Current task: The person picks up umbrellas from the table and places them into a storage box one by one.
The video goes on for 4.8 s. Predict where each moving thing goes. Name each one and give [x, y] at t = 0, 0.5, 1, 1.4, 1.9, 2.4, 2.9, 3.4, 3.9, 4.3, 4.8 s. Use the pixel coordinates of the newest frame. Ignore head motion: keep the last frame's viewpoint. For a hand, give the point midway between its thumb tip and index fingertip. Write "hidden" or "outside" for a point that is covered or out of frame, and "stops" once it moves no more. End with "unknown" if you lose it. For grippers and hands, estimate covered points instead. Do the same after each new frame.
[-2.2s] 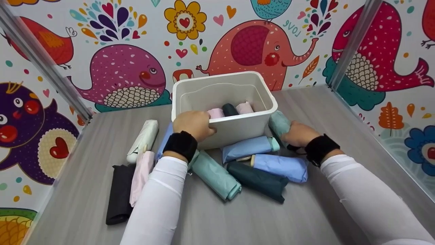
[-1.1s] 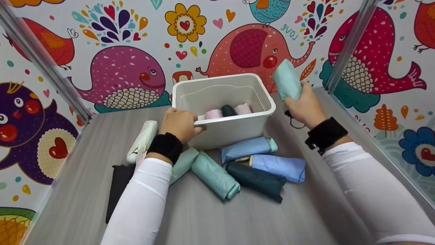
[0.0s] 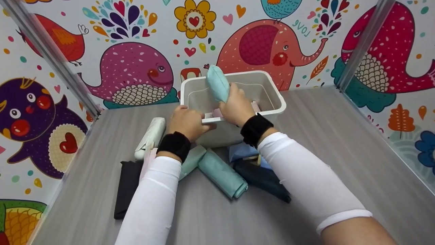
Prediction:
mint green folded umbrella: [219, 86] [217, 92] [217, 98] [215, 102] [216, 113] [216, 114] [215, 115] [215, 115] hidden hidden hidden
right hand: [226, 96] [222, 103] [222, 107] [222, 110] [222, 118] [225, 118] [223, 115] [216, 110] [217, 110] [218, 106] [224, 98]

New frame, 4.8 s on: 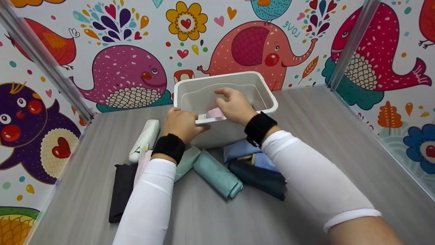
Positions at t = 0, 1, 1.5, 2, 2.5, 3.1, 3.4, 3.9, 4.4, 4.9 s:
light blue folded umbrella: [241, 149] [241, 149] [241, 149] [245, 148] [244, 149] [244, 149] [245, 149] [237, 142] [232, 112] [238, 74]
right hand: [217, 99] [261, 133] [260, 148] [261, 149] [261, 148] [263, 151] [264, 150] [255, 143] [249, 121] [245, 94]

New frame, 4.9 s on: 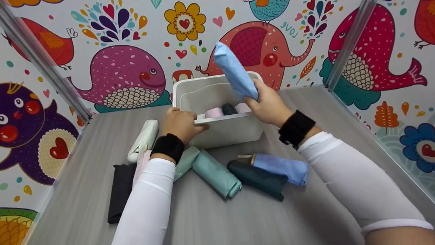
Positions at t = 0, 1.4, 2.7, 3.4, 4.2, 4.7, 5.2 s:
light blue folded umbrella: [237, 73] [237, 85] [233, 103] stops
right hand: [244, 94] [246, 100] [245, 111] [247, 113] [248, 112] [247, 110] [241, 99]

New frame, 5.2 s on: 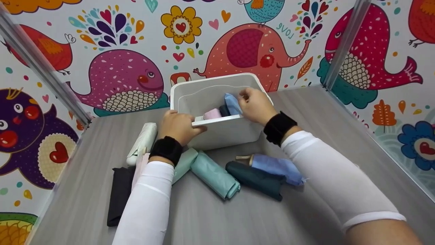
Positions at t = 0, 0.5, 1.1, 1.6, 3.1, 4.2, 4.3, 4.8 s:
periwinkle folded umbrella with tan handle: [277, 169] [277, 169] [277, 169] [277, 169] [276, 173] [269, 158] [269, 156] [245, 133]
right hand: [238, 100] [235, 121] [243, 150] [248, 159] [257, 164] [263, 150] [263, 145] [252, 115]

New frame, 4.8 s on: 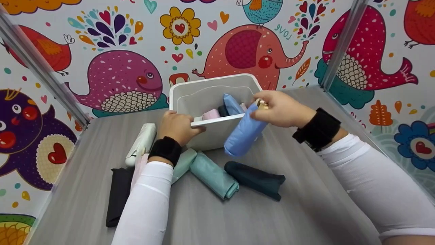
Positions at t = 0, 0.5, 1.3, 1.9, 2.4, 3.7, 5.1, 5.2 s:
periwinkle folded umbrella with tan handle: [245, 131] [238, 95] [232, 96] [230, 100] [230, 102] [225, 109] [222, 111] [222, 111]
right hand: [251, 115] [253, 84] [242, 91] [239, 94] [236, 96] [236, 113] stops

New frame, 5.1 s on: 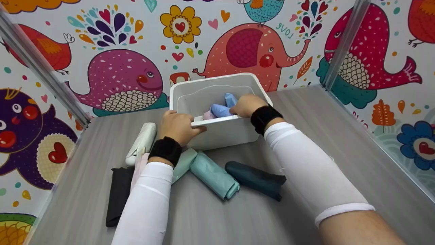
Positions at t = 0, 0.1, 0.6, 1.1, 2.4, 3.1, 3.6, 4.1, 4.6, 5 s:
right hand: [235, 115] [236, 115] [236, 118] [233, 115] [230, 109] [220, 128] [221, 153] [224, 161] [226, 168] [227, 171]

